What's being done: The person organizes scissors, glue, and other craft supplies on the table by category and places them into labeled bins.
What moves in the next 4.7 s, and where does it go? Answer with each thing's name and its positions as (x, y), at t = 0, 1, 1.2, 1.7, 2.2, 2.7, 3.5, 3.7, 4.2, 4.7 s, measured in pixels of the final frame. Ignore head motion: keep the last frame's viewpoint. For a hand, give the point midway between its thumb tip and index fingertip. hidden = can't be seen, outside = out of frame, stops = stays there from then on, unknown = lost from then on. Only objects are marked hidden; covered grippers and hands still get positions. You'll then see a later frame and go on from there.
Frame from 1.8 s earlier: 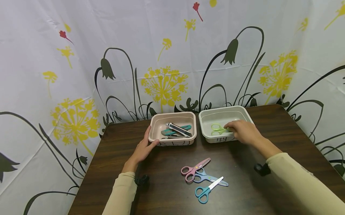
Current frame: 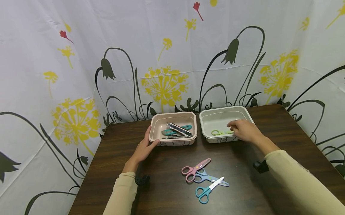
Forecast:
pink scissors: (196, 169) (196, 169) (196, 169) (196, 169) (196, 169) (197, 169) (202, 159) (210, 146) (227, 126) (225, 130)
right hand: (222, 126) (192, 159) (191, 162) (193, 165) (194, 166) (194, 166) (199, 156) (208, 144) (224, 125) (224, 128)

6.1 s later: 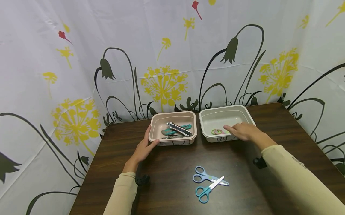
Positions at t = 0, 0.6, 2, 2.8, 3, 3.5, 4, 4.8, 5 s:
teal scissors: (210, 189) (210, 189) (210, 189) (210, 192) (209, 188) (221, 152) (235, 127) (228, 131) (227, 132)
right hand: (220, 128) (218, 126) (203, 183) (204, 186) (205, 181) (218, 150) (232, 127) (225, 129) (225, 128)

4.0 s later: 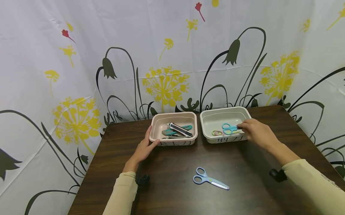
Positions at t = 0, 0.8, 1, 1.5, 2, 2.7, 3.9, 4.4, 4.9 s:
teal scissors: (236, 128) (229, 132) (228, 133) stops
light blue scissors: (210, 180) (210, 180) (210, 180) (210, 180) (210, 180) (210, 179) (211, 195) (215, 191) (226, 144)
right hand: (233, 128) (226, 130) (226, 129) (225, 129) (223, 128) (206, 174) (207, 191) (210, 186) (222, 143)

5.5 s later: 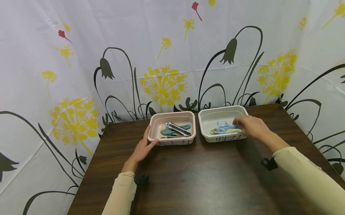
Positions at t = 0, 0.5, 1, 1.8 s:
light blue scissors: (231, 127) (227, 129) (225, 131) (226, 132)
right hand: (228, 126) (226, 127) (223, 127) (219, 125)

